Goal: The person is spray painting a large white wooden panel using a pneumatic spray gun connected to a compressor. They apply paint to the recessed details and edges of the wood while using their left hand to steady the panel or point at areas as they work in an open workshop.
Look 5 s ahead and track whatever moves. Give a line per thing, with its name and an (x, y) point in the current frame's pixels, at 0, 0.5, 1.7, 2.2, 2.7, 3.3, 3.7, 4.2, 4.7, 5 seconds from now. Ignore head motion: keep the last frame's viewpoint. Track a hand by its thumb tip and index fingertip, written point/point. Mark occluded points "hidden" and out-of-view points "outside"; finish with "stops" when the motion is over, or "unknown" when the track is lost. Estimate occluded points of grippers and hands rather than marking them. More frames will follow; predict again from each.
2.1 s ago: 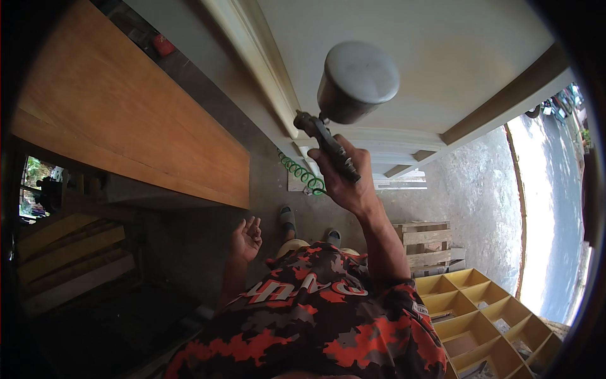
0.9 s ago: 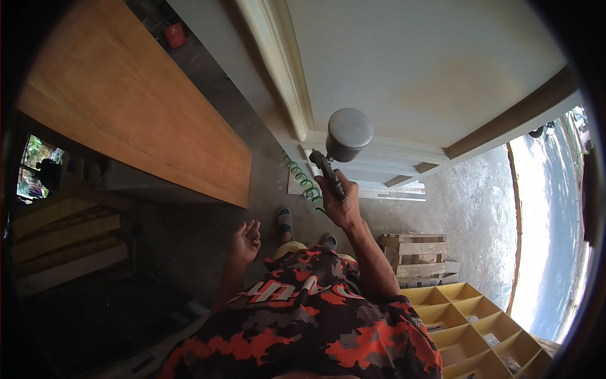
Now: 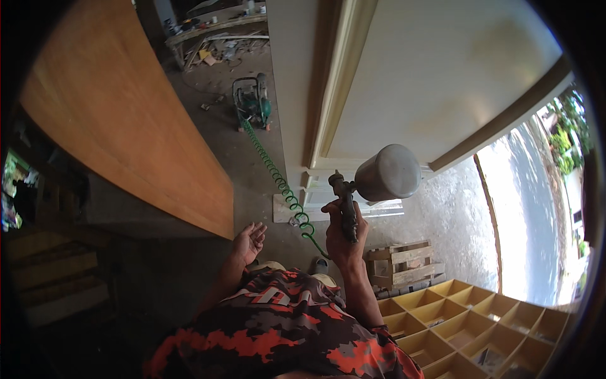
metal spray gun with paint cup: (352, 190) (411, 185) (530, 105) hidden hidden hidden hidden hidden hidden hidden
green coiled air hose: (281, 185) (304, 202) (325, 187) (337, 175) (349, 87) (350, 130) (345, 90) (353, 153) (380, 97) (402, 93)
left hand: (252, 223)/(260, 225) (252, 232)/(259, 234) (245, 229)/(252, 232) (242, 226)/(249, 229) (245, 221)/(252, 224) (237, 218)/(243, 221) (243, 219)/(249, 221) (298, 187)/(289, 157) (342, 145)/(331, 121) (325, 118)/(315, 95)
right hand: (331, 208)/(333, 207) (390, 192)/(384, 193) (502, 92)/(485, 111) unknown

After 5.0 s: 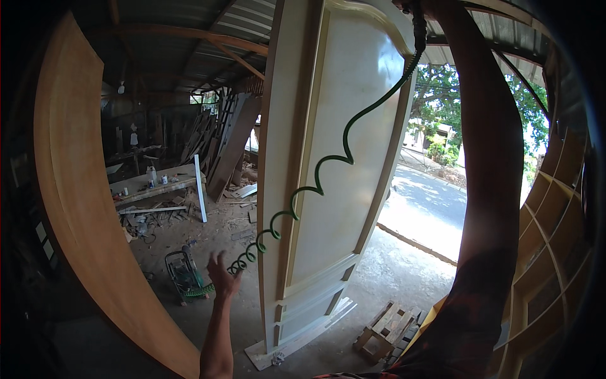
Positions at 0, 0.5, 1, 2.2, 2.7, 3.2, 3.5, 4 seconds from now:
green coiled air hose: (275, 226) (265, 221) (268, 206) (251, 207) (263, 225) (259, 210) (287, 223) (281, 212)
left hand: (237, 268)/(222, 253) (233, 289)/(237, 287) (237, 295)/(240, 292) (223, 293)/(225, 291) (223, 296)/(224, 296) (227, 296)/(229, 295) (238, 301)/(239, 298) (245, 302)/(246, 301)

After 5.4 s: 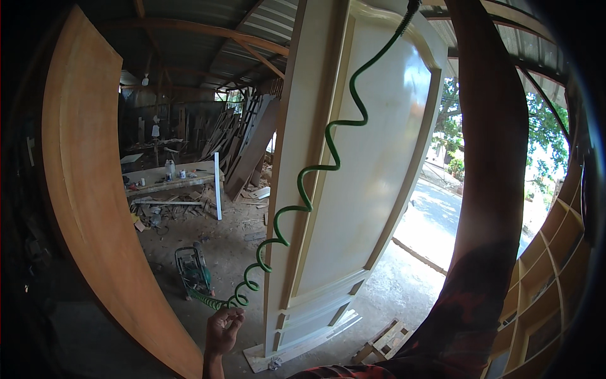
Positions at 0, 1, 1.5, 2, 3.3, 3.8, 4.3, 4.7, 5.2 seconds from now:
metal spray gun with paint cup: hidden (486, 71) (508, 131) (489, 103) hidden hidden hidden hidden hidden
green coiled air hose: (277, 226) (307, 287) (354, 304) (369, 270) (367, 201) (370, 196) (372, 205) (360, 196) (352, 211)
left hand: (242, 317)/(242, 313) (244, 339)/(243, 332) (255, 352)/(257, 351) (277, 359)/(258, 354) (345, 323)/(341, 331) (350, 318)/(346, 326) (342, 321)/(337, 329) (340, 319)/(332, 331) (324, 328)/(318, 338)
right hand: outside (456, 7)/(452, 21) (496, 90)/(493, 103) (487, 87)/(485, 96) (475, 57)/(471, 64) (475, 56)/(473, 63) (474, 52)/(471, 58) (478, 45)/(474, 49) (472, 47)/(468, 53)

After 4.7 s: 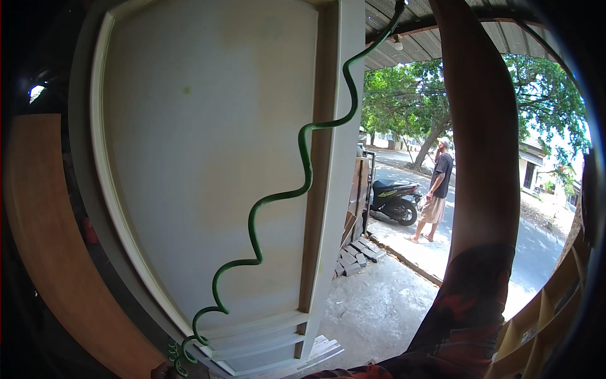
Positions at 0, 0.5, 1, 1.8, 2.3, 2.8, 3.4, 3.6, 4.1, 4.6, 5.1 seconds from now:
green coiled air hose: (252, 223) (249, 242) (237, 223) (239, 223) (259, 263) (243, 236) (260, 269) (282, 271) (250, 259) (249, 265) (262, 274)
left hand: (175, 369)/(173, 377) (169, 371)/(167, 378) (169, 370)/(168, 378) (173, 372)/(174, 378) (173, 373)/(174, 378) (173, 377)/outside outside outside outside outside outside

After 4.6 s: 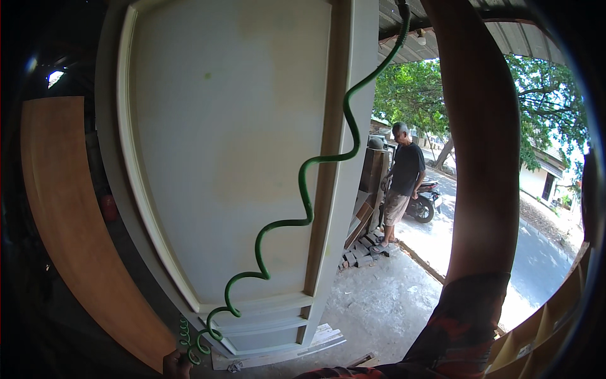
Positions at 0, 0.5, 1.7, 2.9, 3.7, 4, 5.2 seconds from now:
metal spray gun with paint cup: hidden hidden (424, 190) (346, 324) (355, 313) (358, 313) (364, 256)
green coiled air hose: (259, 242) (271, 252) (263, 368) outside outside outside (272, 367)
left hand: (189, 353)/(190, 362) (191, 354)/(191, 362) (179, 366)/(180, 366) outside outside outside (220, 375)/(217, 378)
right hand: outside outside (420, 201)/(408, 209) (338, 335)/(336, 337) (345, 325)/(343, 326) (347, 326)/(346, 327) (352, 268)/(353, 276)

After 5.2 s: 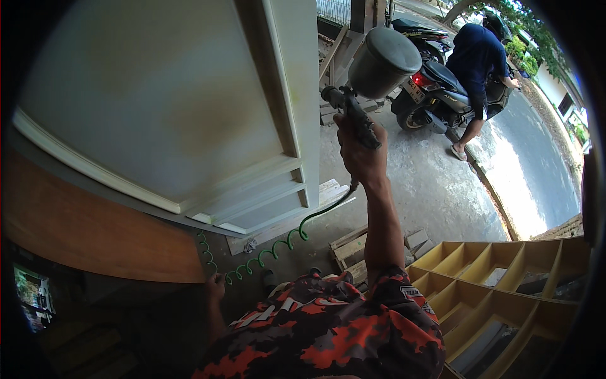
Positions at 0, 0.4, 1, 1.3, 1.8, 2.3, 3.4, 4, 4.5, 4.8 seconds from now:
metal spray gun with paint cup: (354, 99) (343, 103) (336, 139) (347, 101) (336, 135) (339, 147) (329, 173) (334, 154) (327, 176) (327, 174)
green coiled air hose: (274, 249) (277, 250) (269, 270) (273, 250) (268, 266) (267, 272) (269, 274) (262, 264) (266, 276) (266, 274)
right hand: (337, 119)/(339, 130) (326, 127)/(330, 131) (325, 158)/(328, 163) (328, 125)/(329, 133) (324, 153)/(329, 158) (327, 164)/(331, 171) (320, 184)/(324, 187) (321, 169)/(322, 173) (319, 186)/(321, 189) (319, 184)/(321, 187)

